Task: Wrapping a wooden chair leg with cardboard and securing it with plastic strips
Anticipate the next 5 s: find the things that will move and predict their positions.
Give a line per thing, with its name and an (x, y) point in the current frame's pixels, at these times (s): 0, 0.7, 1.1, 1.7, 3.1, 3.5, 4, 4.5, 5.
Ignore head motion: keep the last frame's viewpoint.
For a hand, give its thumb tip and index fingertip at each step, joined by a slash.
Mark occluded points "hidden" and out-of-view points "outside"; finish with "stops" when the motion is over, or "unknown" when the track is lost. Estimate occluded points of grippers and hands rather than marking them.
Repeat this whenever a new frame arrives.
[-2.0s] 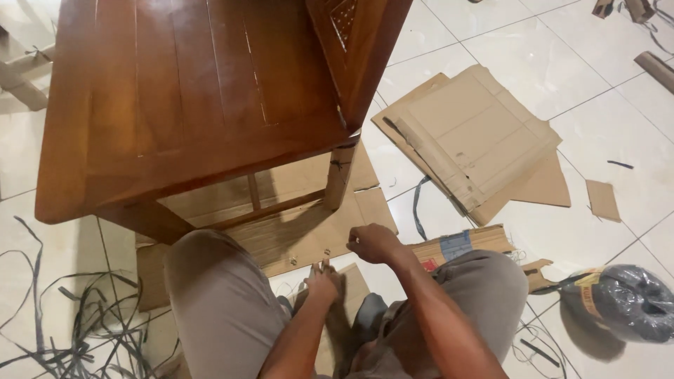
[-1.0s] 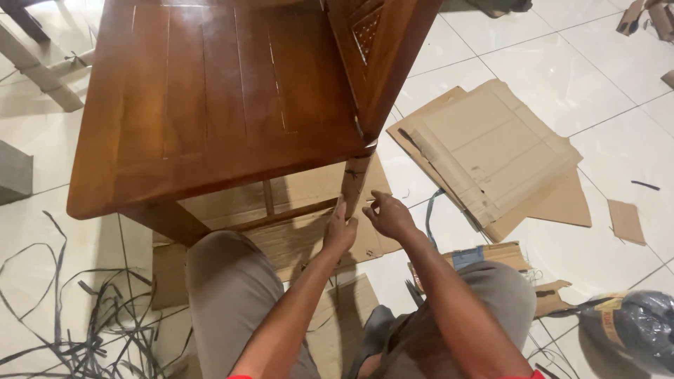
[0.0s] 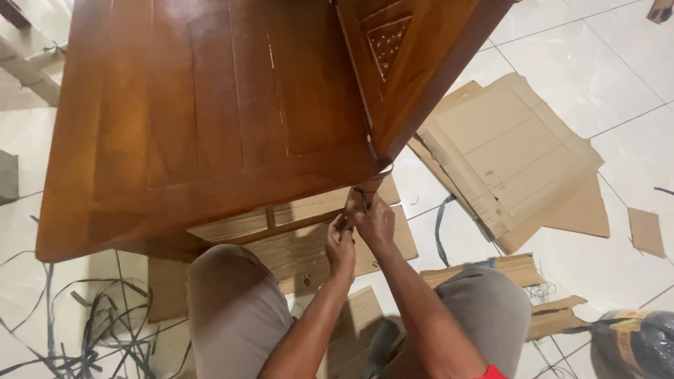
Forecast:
black plastic strip: hidden hidden hidden hidden (204, 352) (188, 335) (214, 315) (197, 301) (203, 302)
left hand: (348, 236)/(342, 217) (303, 257)/(298, 248) (245, 291)/(244, 282) (235, 301)/(237, 296) (147, 370)/(138, 360) (199, 347)/(191, 343) (237, 350)/(240, 344) (201, 358)/(199, 354) (188, 368)/(182, 372)
right hand: (351, 207)/(363, 206) (311, 238)/(337, 222) (229, 303)/(233, 288) (218, 320)/(224, 307) (234, 353)/(235, 343) (194, 313)/(199, 326) (196, 284)/(189, 281) (219, 278)/(214, 271) (229, 306)/(230, 302)

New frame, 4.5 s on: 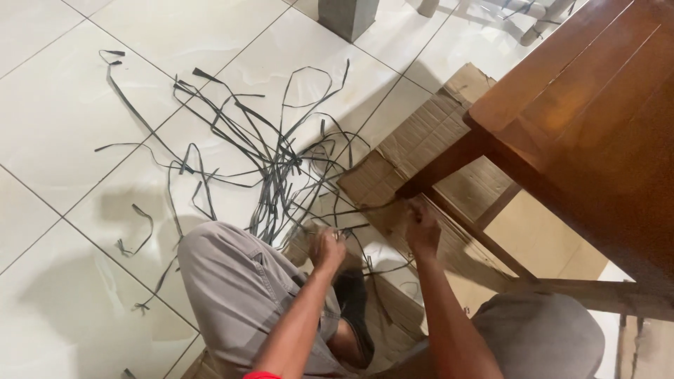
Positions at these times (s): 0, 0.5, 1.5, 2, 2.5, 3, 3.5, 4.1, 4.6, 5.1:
black plastic strip: (381, 206) (379, 211) (396, 216) (396, 217) (393, 213) (390, 209) (390, 207) (405, 208) stops
left hand: (341, 236)/(338, 233) (322, 231)/(314, 228) (361, 241)/(359, 224) (370, 246)/(373, 240) (335, 237)/(339, 232) (313, 234)/(311, 217) (312, 225)/(305, 209) (370, 246)/(375, 235) (376, 250)/(380, 245) (366, 243)/(368, 238)
right hand: (409, 211)/(409, 204) (389, 232)/(388, 230) (372, 233)/(379, 230) (375, 226)/(374, 222) (375, 232)/(381, 226) (372, 239)/(372, 233) (374, 237)/(372, 231) (383, 235)/(384, 231) (388, 222)/(385, 229) (383, 234)/(389, 233)

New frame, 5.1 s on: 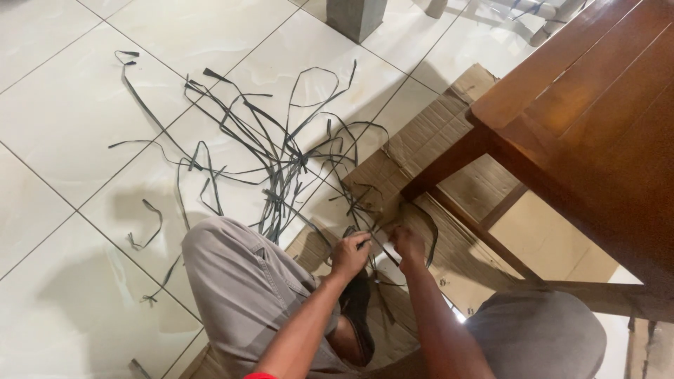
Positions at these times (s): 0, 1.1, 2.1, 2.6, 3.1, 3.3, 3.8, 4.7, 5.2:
black plastic strip: (413, 208) (407, 214) (409, 214) (406, 213) (405, 213) (393, 218) (419, 220) (549, 362) outside
left hand: (370, 243)/(372, 238) (378, 260)/(379, 255) (377, 258)/(383, 255) (374, 256)/(381, 254) (371, 256)/(379, 256) (352, 249)/(352, 238) (393, 225)/(395, 207) (529, 346)/(524, 361) outside
right hand: (387, 234)/(394, 233) (394, 225)/(397, 226) (388, 227)/(392, 234) (406, 234)/(423, 225) (387, 225)/(393, 226) (409, 210)/(408, 215) (437, 231)/(428, 243) outside outside

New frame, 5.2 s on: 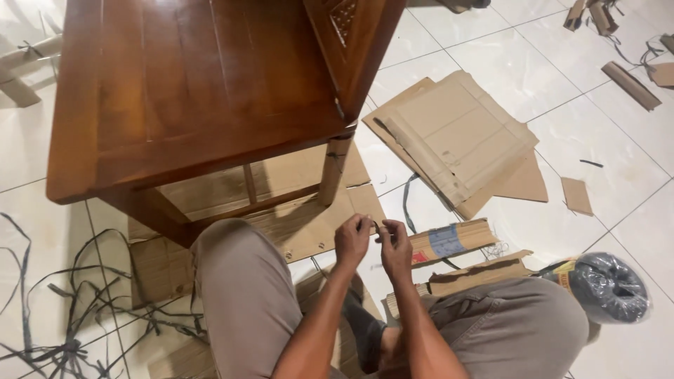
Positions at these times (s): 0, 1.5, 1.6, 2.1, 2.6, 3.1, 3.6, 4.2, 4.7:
black plastic strip: (375, 225) (357, 195) (359, 196) (332, 179) (322, 182) (329, 191) stops
left hand: (370, 219)/(373, 227) (309, 191)/(328, 183) (307, 197)/(318, 182) (307, 189)/(302, 187) (310, 183)/(310, 187) (323, 183)/(323, 183) (330, 184)/(329, 188) stops
right hand: (382, 228)/(383, 222) (342, 169)/(341, 169) (335, 161)/(338, 161) (338, 165)/(337, 169) (342, 181)/(339, 186) (334, 192)/(331, 194) (327, 203)/(325, 201) (332, 191)/(336, 188) (329, 200)/(334, 195)

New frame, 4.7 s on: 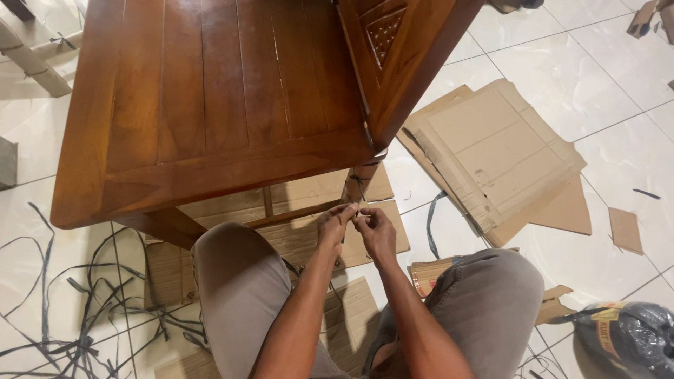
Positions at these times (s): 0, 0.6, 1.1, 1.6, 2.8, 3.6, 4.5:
black plastic strip: (356, 211) (352, 210) (354, 211) (354, 209) (347, 205) (349, 203) (349, 199)
left hand: (356, 205)/(353, 205) (349, 211)/(350, 211) (348, 208)/(350, 208) (350, 206)/(350, 210) (348, 202)/(346, 205) (343, 202)/(345, 202) (338, 194)/(333, 200)
right hand: (356, 220)/(361, 213) (362, 226)/(358, 222) (362, 226)/(359, 230) (360, 231)/(358, 235) (350, 207)/(352, 205) (351, 207)/(354, 205) (354, 207)/(358, 208)

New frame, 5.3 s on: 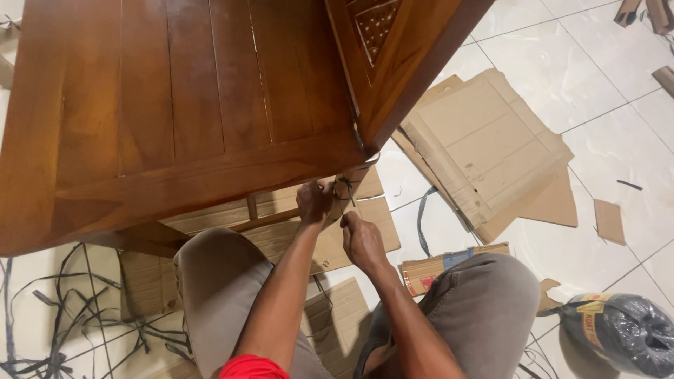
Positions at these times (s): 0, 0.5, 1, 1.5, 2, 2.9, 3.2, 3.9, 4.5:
black plastic strip: (342, 198) (338, 208) (339, 214) (338, 218) (338, 215) stops
left hand: (327, 182)/(327, 190) (324, 200)/(323, 203) (333, 223)/(337, 234) (322, 212)/(326, 216) (341, 213)/(336, 206) (332, 206)/(338, 203) (330, 207)/(332, 203) (329, 206)/(331, 204) (337, 214)/(334, 209)
right hand: (347, 226)/(342, 226) (348, 231)/(342, 230) (346, 236)/(342, 235) (347, 237)/(340, 234) (342, 238)/(337, 235) (342, 218)/(343, 212) (342, 219)/(341, 218) stops

